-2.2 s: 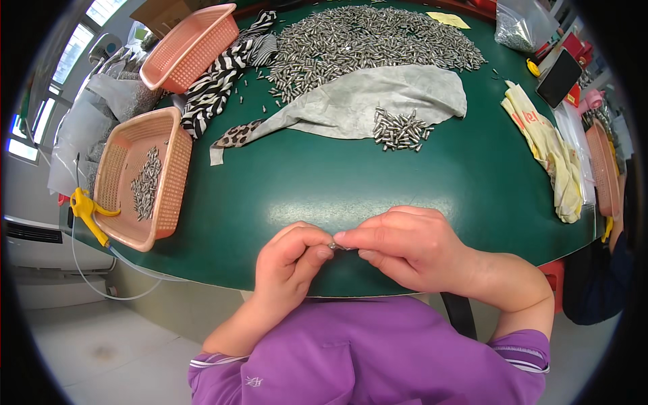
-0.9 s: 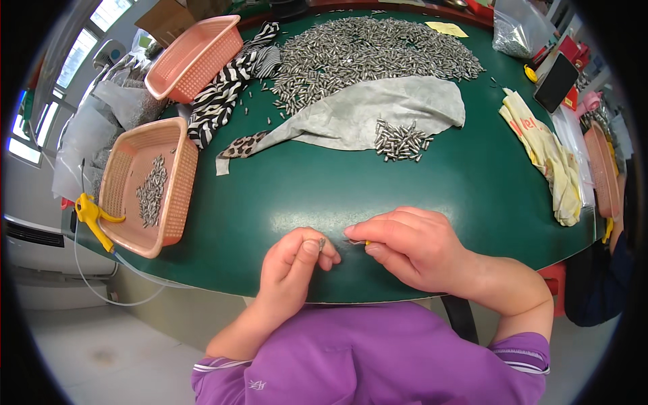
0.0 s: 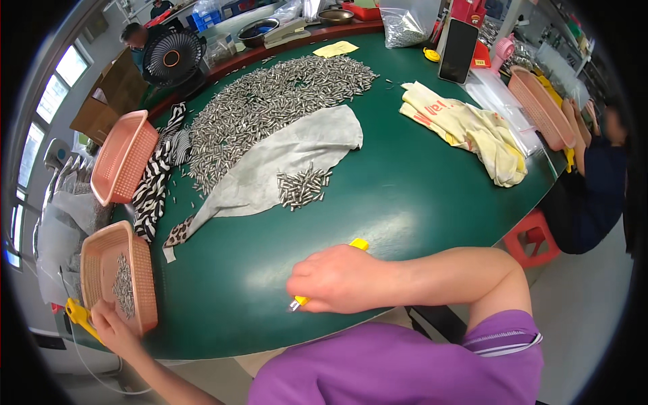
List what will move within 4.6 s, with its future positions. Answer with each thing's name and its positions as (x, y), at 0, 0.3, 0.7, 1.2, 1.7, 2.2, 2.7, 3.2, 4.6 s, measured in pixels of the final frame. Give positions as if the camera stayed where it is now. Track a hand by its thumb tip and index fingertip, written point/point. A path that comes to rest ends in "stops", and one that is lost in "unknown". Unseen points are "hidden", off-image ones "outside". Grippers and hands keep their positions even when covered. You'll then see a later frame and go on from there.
yellow utility knife: (302, 300) (302, 298) (318, 279) (315, 274) (320, 278) (307, 275) (305, 288) (305, 292) (312, 276)
left hand: (101, 302)/(109, 305) (160, 322)/(177, 329) (250, 313)/(246, 305) (241, 309)/(237, 306) (261, 309)/(257, 314) (270, 304)/(270, 300) (283, 304)/(283, 295) (285, 305)/(284, 298) (285, 303)/(281, 301)
right hand: (301, 305)/(304, 293) (305, 303)/(300, 293) (317, 284)/(302, 278) (316, 278)/(297, 274) (322, 283)/(301, 277) (305, 288)/(285, 270) (306, 294)/(292, 285) (306, 297)/(294, 290) (313, 295)/(285, 294)

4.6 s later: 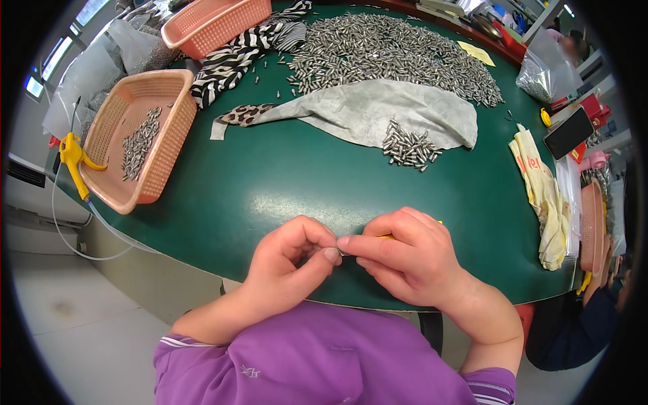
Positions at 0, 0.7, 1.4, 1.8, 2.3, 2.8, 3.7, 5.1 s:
yellow utility knife: (383, 239) (384, 237) (380, 237) (355, 253) (390, 206) (361, 244) (381, 209) (355, 270)
small metal cylinder: hidden hidden hidden hidden hidden hidden (310, 239) (309, 259)
left hand: (333, 252)/(331, 247) (329, 250)/(330, 249) (329, 250)/(333, 245) (330, 251)/(334, 246) (326, 255)/(324, 259) (370, 122)/(381, 117) (305, 244)/(304, 230) (307, 260)/(305, 252)
right hand: (366, 258)/(348, 244) (367, 250)/(351, 233) (366, 253)/(345, 240) (363, 257)/(344, 242) (377, 216)/(376, 192) (355, 247)/(360, 234) (372, 224)/(371, 199) (336, 284)/(329, 264)

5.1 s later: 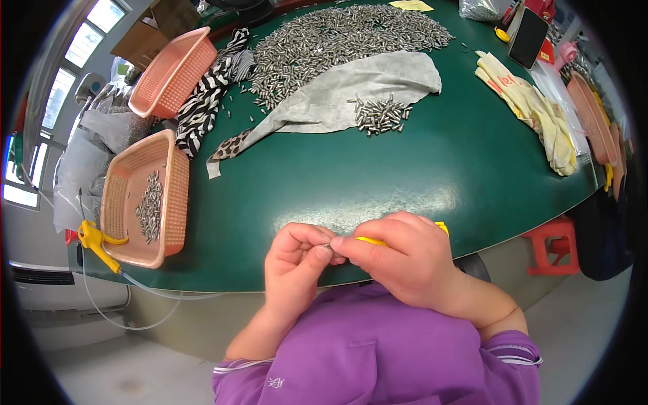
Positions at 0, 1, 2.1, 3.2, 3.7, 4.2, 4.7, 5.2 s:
yellow utility knife: (371, 241) (380, 228) (377, 237) hidden (383, 237) (377, 223) (383, 220) (388, 217)
left hand: (325, 248)/(321, 241) (325, 248)/(321, 243) (316, 243)/(322, 241) (319, 242)/(324, 243) (320, 243)/(323, 245) (327, 249)/(331, 251) (315, 241)/(322, 241) (318, 244)/(325, 246)
right hand: (359, 260)/(344, 243) (367, 244)/(349, 224) (356, 257)/(341, 241) (356, 260)/(343, 242) (360, 258)/(346, 236) (361, 240)/(347, 222) (353, 255)/(340, 241) (365, 236)/(350, 214)

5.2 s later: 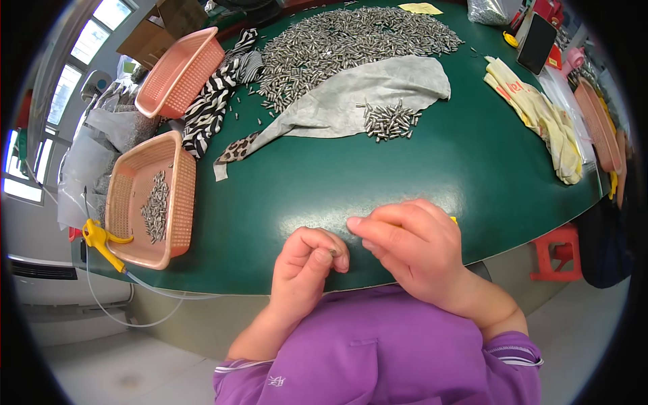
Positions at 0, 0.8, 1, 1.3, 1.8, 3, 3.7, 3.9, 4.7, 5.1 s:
yellow utility knife: (395, 225) (401, 216) (400, 215) (394, 222) (387, 217) (389, 224) (364, 245) (356, 252) (386, 236) (386, 238)
small metal cylinder: (332, 252) (332, 253) (330, 250) (315, 253) hidden hidden hidden hidden hidden hidden
small metal cylinder: hidden hidden hidden hidden hidden (300, 215) (334, 244) stops
left hand: (324, 250)/(331, 252) (325, 251)/(331, 254) (323, 249)/(331, 249) (312, 252)/(307, 243) (198, 203)/(193, 183) (300, 218)/(296, 208) (328, 248)/(327, 238) (330, 249)/(329, 238) (331, 245)/(329, 239) (333, 243)/(331, 237)
right hand: (371, 243)/(357, 221) (381, 231)/(369, 210) (380, 228)/(373, 209) (373, 229)/(363, 213) (377, 232)/(364, 212) (376, 241)/(361, 219) unknown

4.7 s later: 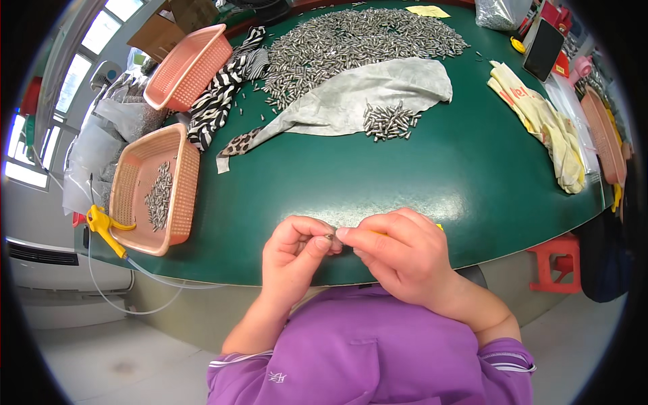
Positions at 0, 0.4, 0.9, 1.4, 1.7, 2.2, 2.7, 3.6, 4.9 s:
left hand: (324, 240)/(323, 234) (326, 238)/(325, 232) (321, 236)/(321, 230) (328, 239)/(328, 234) (328, 239)/(333, 236) (323, 238)/(331, 237) (329, 239)/(336, 243) (325, 236)/(332, 241) (328, 240)/(337, 243)
right hand: (364, 249)/(346, 231) (360, 251)/(345, 235) (362, 249)/(344, 231) (361, 248)/(343, 232) (365, 244)/(348, 227) (360, 250)/(344, 234) (361, 244)/(346, 230) (363, 250)/(344, 230) (367, 239)/(352, 217)

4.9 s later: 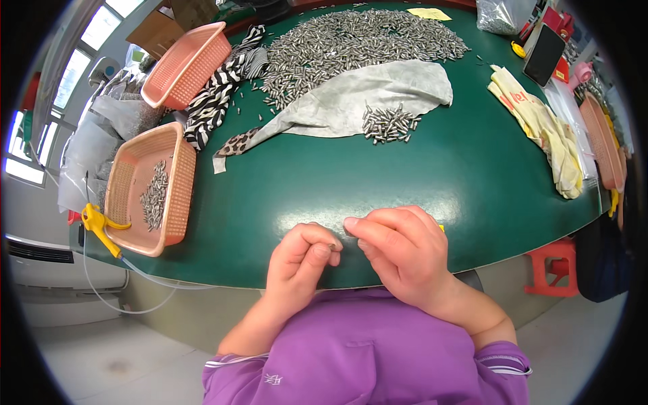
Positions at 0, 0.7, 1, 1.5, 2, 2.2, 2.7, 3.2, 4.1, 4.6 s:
yellow utility knife: (385, 230) (374, 277) (370, 271) (350, 269) (344, 271) (344, 271) (356, 264) (371, 240) stops
small metal cylinder: hidden hidden hidden hidden hidden hidden (305, 231) (326, 244) (332, 246) (333, 248)
left hand: (326, 244)/(335, 246) (323, 243)/(326, 233) (231, 221)/(230, 218) (234, 172)/(236, 158) (359, 111)/(366, 107) (353, 107)/(354, 101) (304, 236)/(300, 222) (322, 250)/(321, 241) (331, 250)/(328, 245) (330, 251)/(327, 246)
right hand: (365, 243)/(351, 221) (367, 262)/(340, 247) (360, 265)/(348, 257) (354, 269)/(352, 261) (352, 273)/(349, 263) (351, 273)/(348, 263) (348, 273)/(342, 248) (355, 260)/(338, 239) stops

